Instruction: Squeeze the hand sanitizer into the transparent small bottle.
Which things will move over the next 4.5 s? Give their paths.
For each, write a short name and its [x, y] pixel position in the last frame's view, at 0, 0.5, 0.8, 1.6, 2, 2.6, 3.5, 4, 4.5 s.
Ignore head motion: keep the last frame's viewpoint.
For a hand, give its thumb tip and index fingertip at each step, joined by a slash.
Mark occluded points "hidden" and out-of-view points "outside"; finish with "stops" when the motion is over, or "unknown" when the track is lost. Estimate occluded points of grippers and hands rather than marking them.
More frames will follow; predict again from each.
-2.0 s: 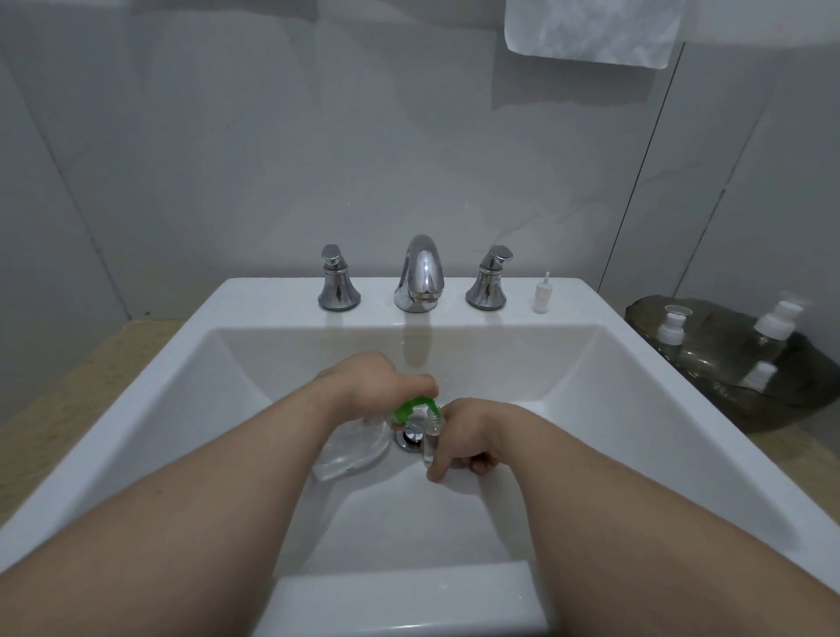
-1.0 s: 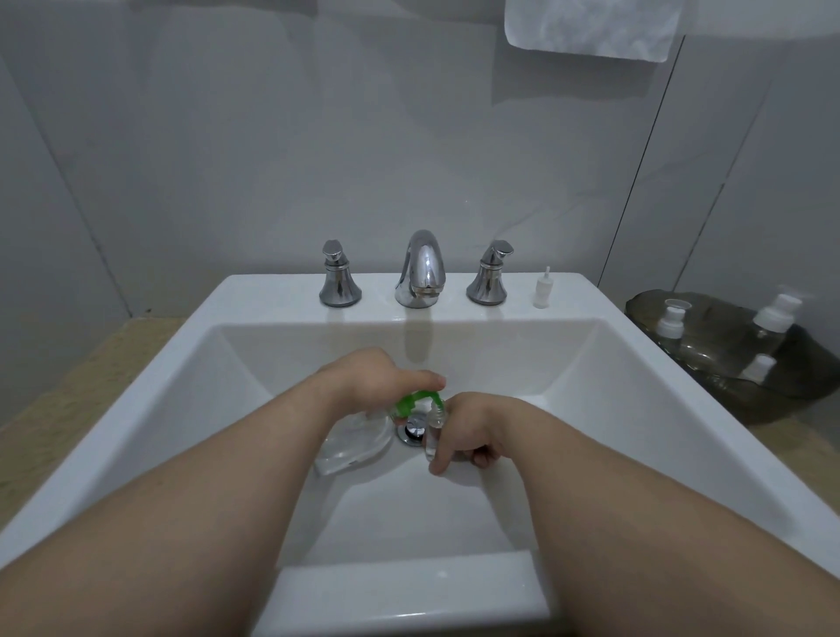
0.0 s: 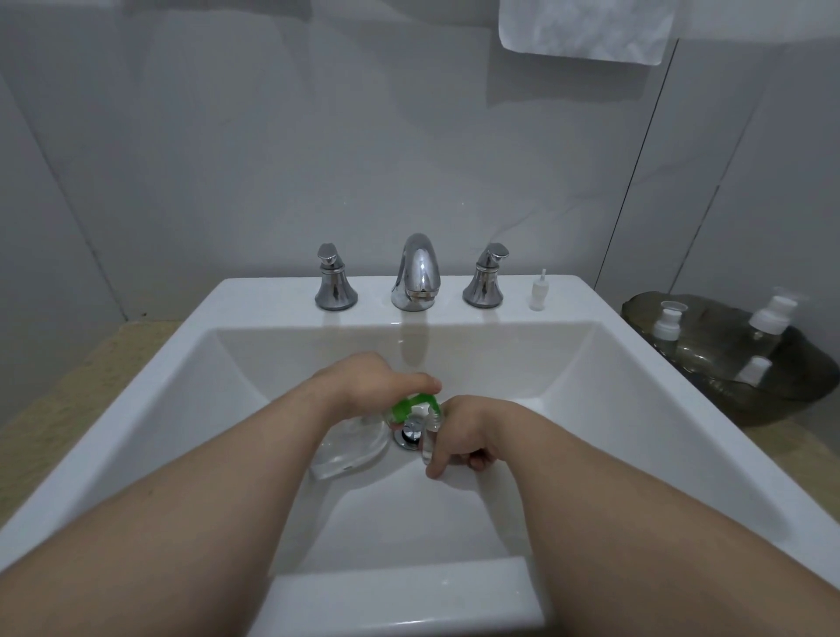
left hand: [441, 381]/[393, 405] [428, 384]/[397, 406] [436, 382]/[396, 404] [440, 379]/[391, 402] [436, 371]/[392, 403] [436, 369]/[396, 399] [434, 365]/[392, 400] [424, 365]/[392, 400] [431, 362]/[388, 399]

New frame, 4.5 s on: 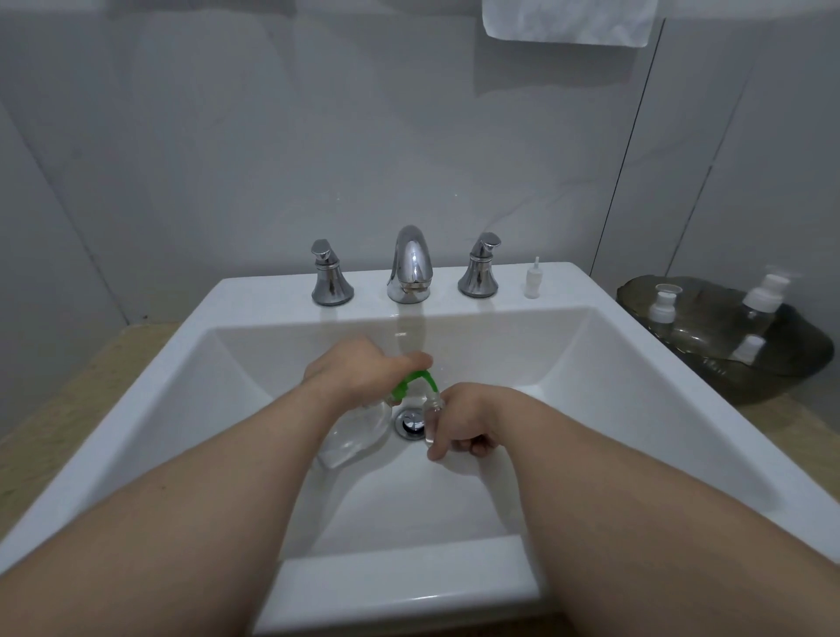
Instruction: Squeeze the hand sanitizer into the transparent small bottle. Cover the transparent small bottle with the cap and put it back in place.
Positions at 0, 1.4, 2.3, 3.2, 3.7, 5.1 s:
clear sanitizer bottle with green pump: [361, 424] [314, 408] [303, 403] stops
small transparent bottle: [433, 419] [494, 368] [648, 356] [554, 359] [548, 368] [531, 380]
small white spray cap: [533, 281] [533, 281] [532, 276] [502, 298] [521, 301] [515, 334]
left hand: [428, 353]/[388, 391] [242, 307]/[281, 335] [554, 278]/[517, 266] [525, 301]/[529, 287] [525, 307]/[538, 298] [533, 346]/[529, 338]
right hand: [433, 460]/[433, 442] [483, 401]/[491, 386] [627, 378]/[656, 382] [538, 377]/[558, 365] [531, 388]/[555, 378] [514, 395]/[529, 390]

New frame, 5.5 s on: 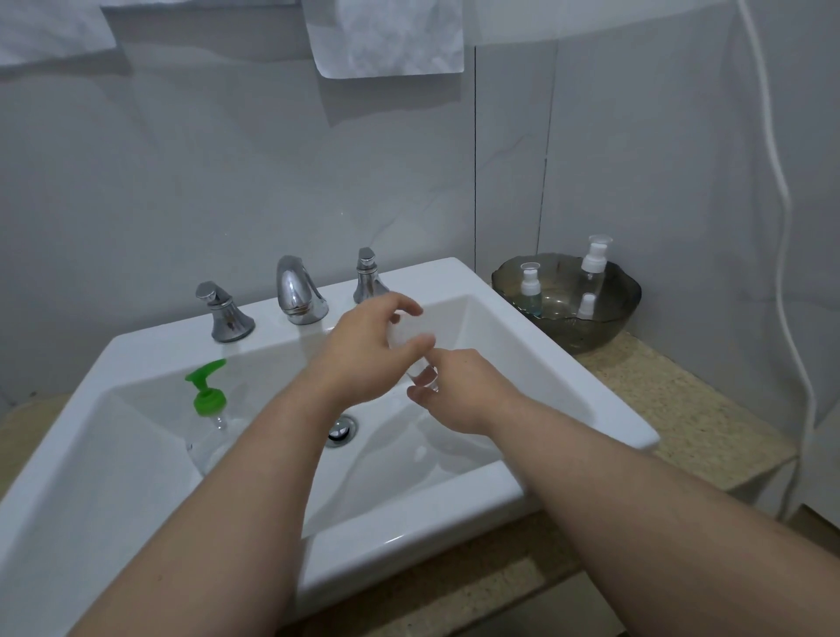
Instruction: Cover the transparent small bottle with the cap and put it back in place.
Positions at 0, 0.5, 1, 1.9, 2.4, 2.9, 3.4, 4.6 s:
small transparent bottle: [423, 372] [422, 372] [424, 370] [422, 367] [524, 260] hidden hidden [520, 306]
small white spray cap: [399, 336] [399, 340] [403, 334] [492, 268] [531, 239] hidden hidden [523, 284]
left hand: [424, 334]/[423, 318] [395, 346]/[415, 329] [414, 350]/[421, 319] [422, 328]/[410, 307] [420, 340]/[414, 339] [416, 350]/[411, 348] [407, 348]/[411, 350] [146, 424]/[149, 466]
right hand: [409, 386]/[419, 378] [413, 389]/[429, 387] [411, 385]/[427, 384] [414, 386]/[425, 371] [526, 262]/[535, 255] [531, 291]/[533, 287] [528, 294]/[543, 280] [225, 471]/[259, 389]

